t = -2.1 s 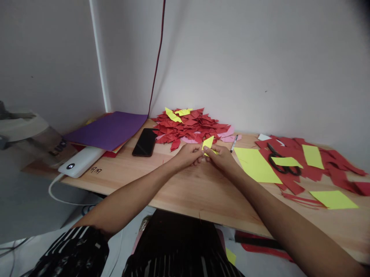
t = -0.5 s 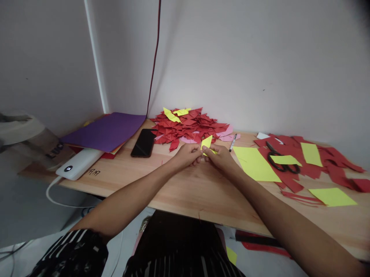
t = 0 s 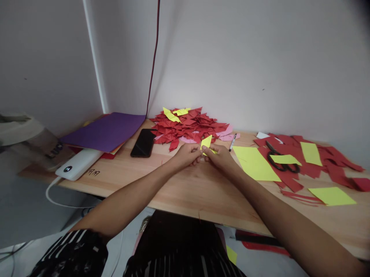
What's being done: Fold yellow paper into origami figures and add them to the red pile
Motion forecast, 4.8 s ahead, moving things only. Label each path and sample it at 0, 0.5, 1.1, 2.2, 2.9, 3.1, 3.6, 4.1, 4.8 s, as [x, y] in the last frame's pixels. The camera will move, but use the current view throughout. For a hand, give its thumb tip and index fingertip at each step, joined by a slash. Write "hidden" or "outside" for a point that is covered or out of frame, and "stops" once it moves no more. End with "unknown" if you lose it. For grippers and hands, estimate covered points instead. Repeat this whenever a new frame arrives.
left hand: [203, 151]/[201, 157] [202, 152]/[199, 157] [202, 151]/[199, 156] [202, 148]/[198, 154] [204, 152]/[200, 157] [203, 149]/[198, 155] [201, 144]/[197, 150] [202, 149]/[199, 154] [202, 146]/[201, 145]

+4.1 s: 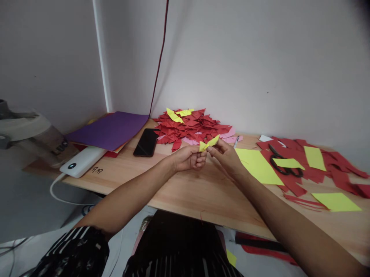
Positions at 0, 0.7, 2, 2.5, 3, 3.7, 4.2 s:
left hand: [205, 150]/[202, 155] [205, 147]/[204, 146] [202, 149]/[203, 151] [199, 146]/[200, 144] [196, 144]/[197, 141] [202, 145]/[203, 146] [202, 147]/[205, 149]

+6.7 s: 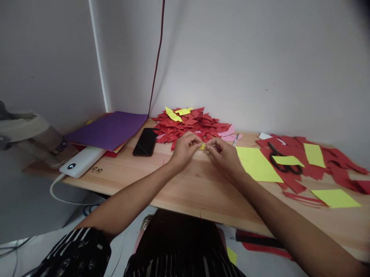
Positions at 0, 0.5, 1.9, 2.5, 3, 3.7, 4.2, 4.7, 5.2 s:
folded yellow origami paper: [203, 146] [207, 140] [210, 141] [209, 142] [210, 141] [205, 138] stops
right hand: [208, 147]/[207, 148] [207, 142]/[206, 148] [207, 142]/[212, 149] [207, 143]/[213, 154] [204, 147]/[207, 153] [206, 146]/[207, 144] [207, 146]/[210, 143] [205, 147]/[205, 148] [204, 147]/[206, 150]

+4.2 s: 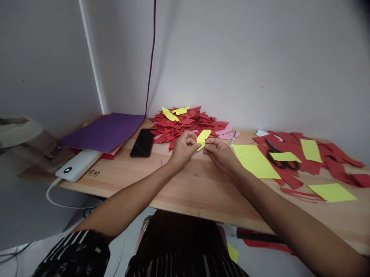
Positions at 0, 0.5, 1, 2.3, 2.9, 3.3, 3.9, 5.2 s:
left hand: [202, 145]/[197, 140] [202, 145]/[196, 148] [201, 147]/[196, 143] [199, 145]/[199, 146] [201, 148]/[201, 148] [204, 149]/[205, 149] [201, 147]/[201, 149] [199, 147]/[198, 150]
right hand: [204, 145]/[207, 142] [202, 146]/[203, 147] [202, 146]/[203, 149] [202, 148]/[203, 144] [205, 145]/[206, 146] [207, 145]/[207, 146] [202, 149]/[204, 153] [201, 149]/[201, 155]

